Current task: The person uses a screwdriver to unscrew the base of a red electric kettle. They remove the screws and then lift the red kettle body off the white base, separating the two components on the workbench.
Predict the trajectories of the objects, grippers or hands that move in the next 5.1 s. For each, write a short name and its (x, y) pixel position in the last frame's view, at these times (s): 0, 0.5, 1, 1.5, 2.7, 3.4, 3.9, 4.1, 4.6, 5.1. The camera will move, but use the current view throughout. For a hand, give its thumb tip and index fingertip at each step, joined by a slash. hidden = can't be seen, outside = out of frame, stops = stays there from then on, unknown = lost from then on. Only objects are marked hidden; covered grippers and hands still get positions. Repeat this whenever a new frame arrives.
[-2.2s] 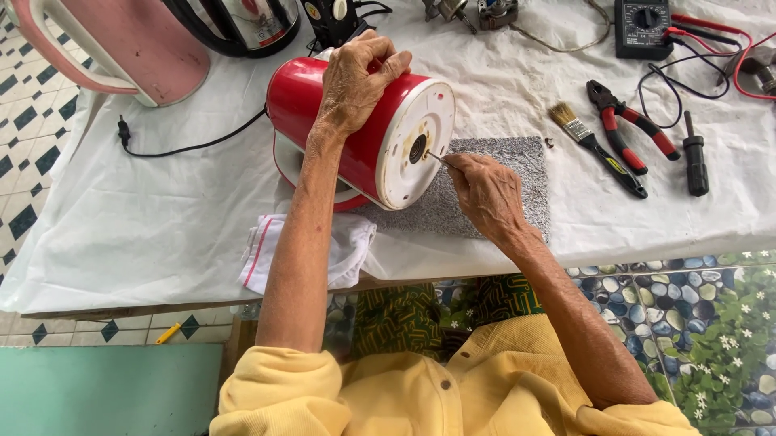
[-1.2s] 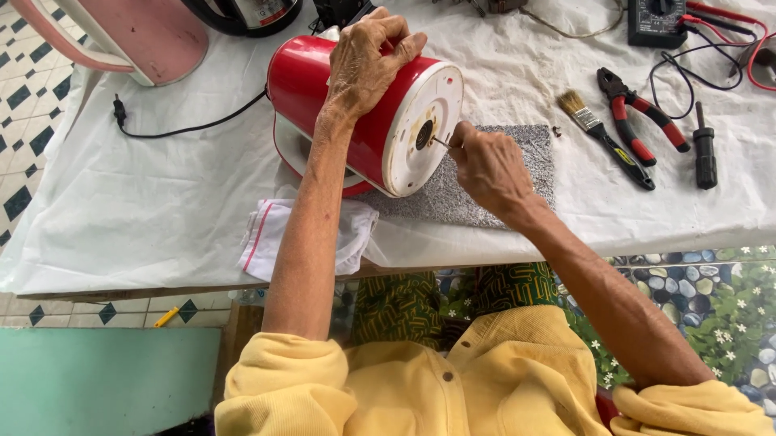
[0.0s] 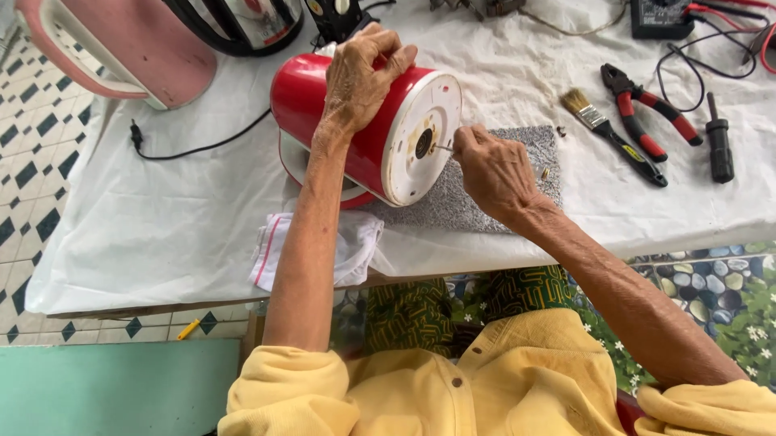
thin clear-handled screwdriver: (460, 151) (459, 153) (461, 153) (460, 158) (465, 172) (510, 187) (512, 192) (513, 194) (508, 204) (505, 204)
right hand: (458, 145)/(466, 152) (458, 142)/(466, 154) (457, 140)/(457, 151) (455, 153)/(462, 151) (448, 156)/(446, 168) (471, 179)/(476, 175) (470, 182)/(473, 179) (476, 183)/(476, 185) (470, 188)/(470, 185) (578, 120)/(576, 115)

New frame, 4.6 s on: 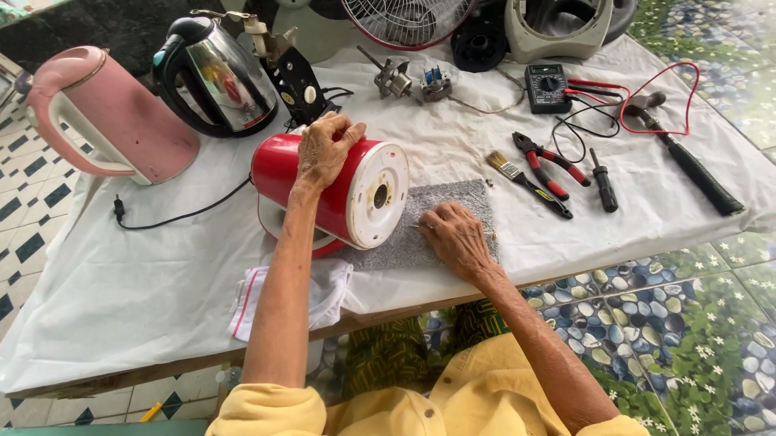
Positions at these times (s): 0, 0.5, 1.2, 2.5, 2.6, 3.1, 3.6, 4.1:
right hand: (425, 227)/(424, 225) (501, 169)/(499, 166) (476, 181)/(482, 181) (391, 180)/(395, 177) (388, 176)/(391, 174) (382, 175)/(387, 172) (377, 176)/(385, 174) (379, 180)/(383, 177)

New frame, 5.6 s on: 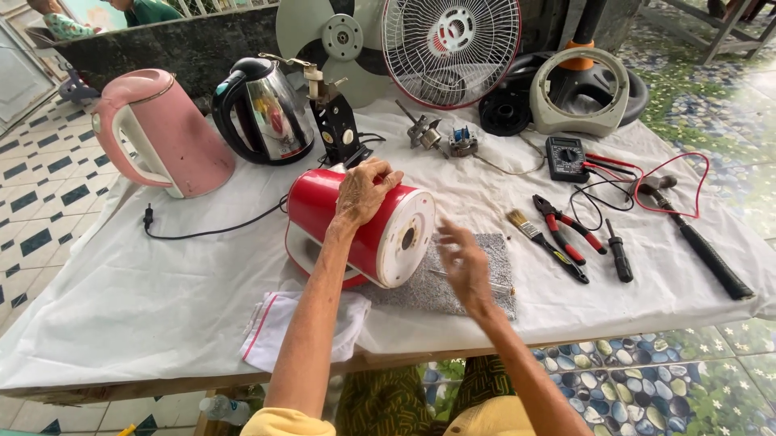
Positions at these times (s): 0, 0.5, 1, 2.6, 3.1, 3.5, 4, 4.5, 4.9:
thin clear-handled screwdriver: (478, 282) (478, 282) (478, 282) (481, 278) (654, 274) (632, 281) (607, 290) (549, 288) (548, 288)

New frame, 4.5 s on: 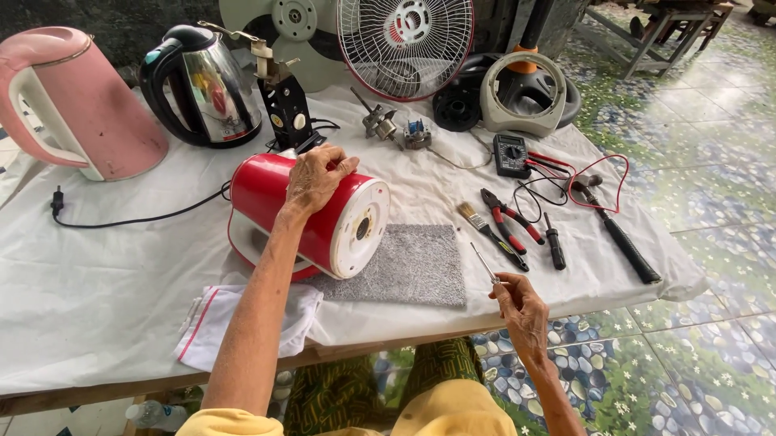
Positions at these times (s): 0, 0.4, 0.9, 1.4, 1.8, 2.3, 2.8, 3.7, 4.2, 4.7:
thin clear-handled screwdriver: (493, 277) (492, 277) (491, 278) (491, 281) (489, 279) (490, 281) (544, 184) (443, 231) stops
right hand: (498, 288)/(497, 276) (497, 288)/(495, 277) (496, 291)/(495, 279) (495, 290)/(493, 280) (493, 289)/(489, 280) (493, 285)/(489, 279) (544, 202)/(541, 193) (439, 242)/(438, 233) stops

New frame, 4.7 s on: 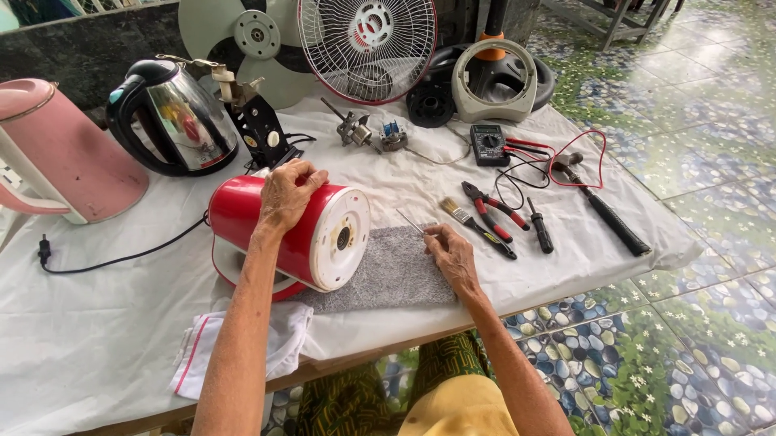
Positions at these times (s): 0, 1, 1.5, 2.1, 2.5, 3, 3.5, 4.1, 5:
thin clear-handled screwdriver: (423, 233) (422, 232) (427, 237) (424, 235) (422, 234) (395, 236) (390, 237) (381, 250) (369, 256)
right hand: (425, 239)/(422, 234) (425, 241)/(423, 235) (428, 242)/(426, 235) (426, 242)/(424, 234) (426, 241)/(424, 235) (399, 245)/(396, 233) (390, 243)/(386, 232) (383, 256)/(382, 247) (373, 265)/(373, 257)

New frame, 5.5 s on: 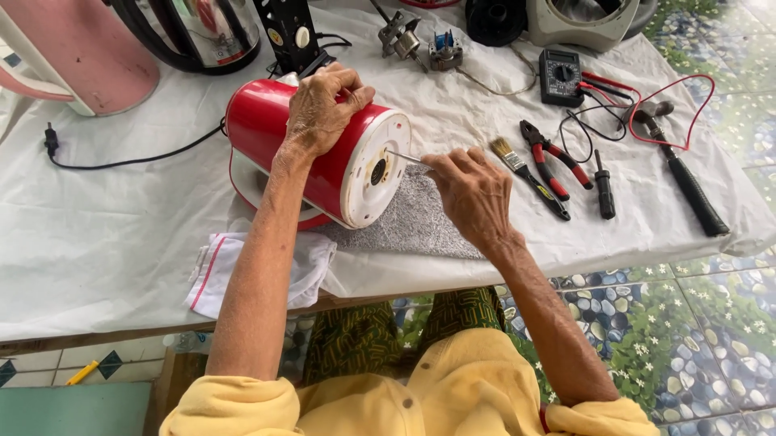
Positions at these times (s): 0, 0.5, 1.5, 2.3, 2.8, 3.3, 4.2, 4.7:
red electric kettle with white base: (316, 151) (317, 150) (317, 149) (318, 150) (316, 150) (329, 145) (337, 129) (338, 128)
left hand: (374, 92)/(358, 105) (374, 93)/(359, 106) (374, 92)/(358, 106) (375, 92)/(358, 106) (394, 119)/(376, 114) (391, 132)/(390, 114) (393, 132)/(398, 110) (394, 134)/(399, 111)
right hand: (427, 169)/(429, 161) (426, 182)/(431, 166) (423, 182)/(430, 166) (425, 170)/(435, 169) (419, 171)/(426, 176) (432, 187)/(422, 171) (425, 190)/(425, 170) (428, 173)/(428, 174)

